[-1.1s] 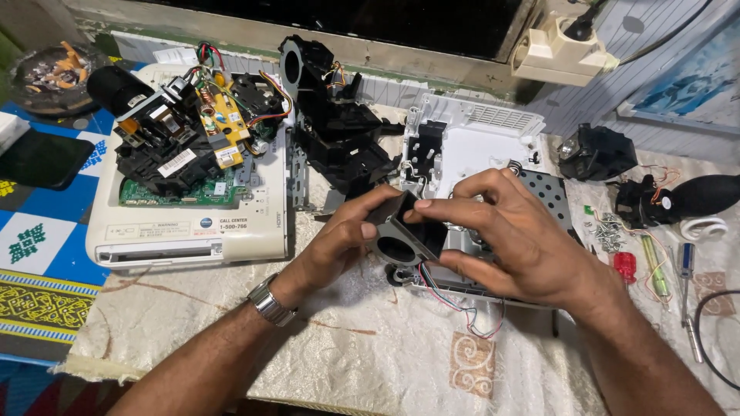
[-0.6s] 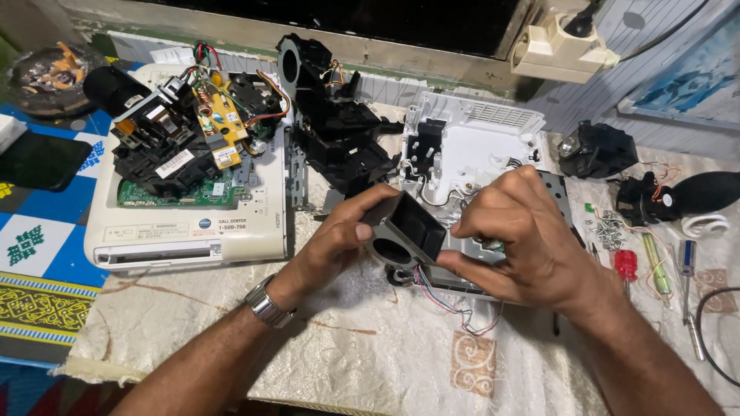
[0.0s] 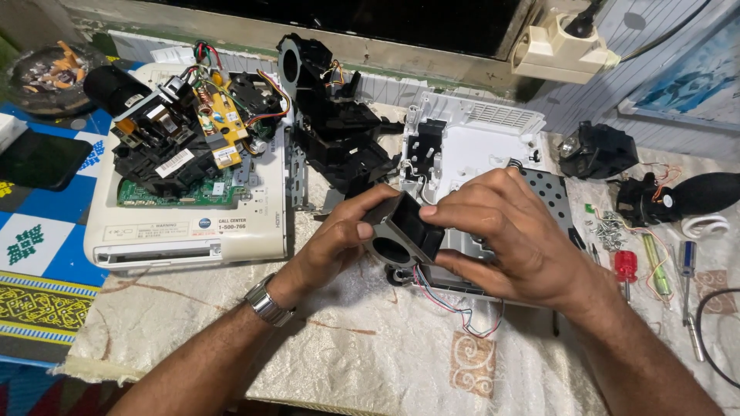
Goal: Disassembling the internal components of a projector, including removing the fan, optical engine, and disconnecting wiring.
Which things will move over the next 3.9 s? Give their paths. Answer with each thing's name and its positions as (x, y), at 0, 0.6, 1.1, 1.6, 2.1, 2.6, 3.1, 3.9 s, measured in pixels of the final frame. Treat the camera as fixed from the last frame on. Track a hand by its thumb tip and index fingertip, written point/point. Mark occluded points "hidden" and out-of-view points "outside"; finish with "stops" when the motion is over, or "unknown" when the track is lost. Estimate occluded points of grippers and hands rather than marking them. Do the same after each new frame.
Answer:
left hand: (370, 229)/(408, 210) (368, 226)/(409, 207) (372, 220)/(410, 207) (368, 220)/(404, 193) (369, 220)/(408, 200) (372, 219)/(410, 212) (371, 214)/(405, 197) (374, 213)/(408, 196)
right hand: (434, 258)/(435, 216) (434, 257)/(424, 212) (441, 246)/(470, 242) (436, 242)/(460, 229) (432, 248)/(422, 202) (438, 250)/(441, 228) (432, 242)/(432, 205) (433, 241)/(419, 201)

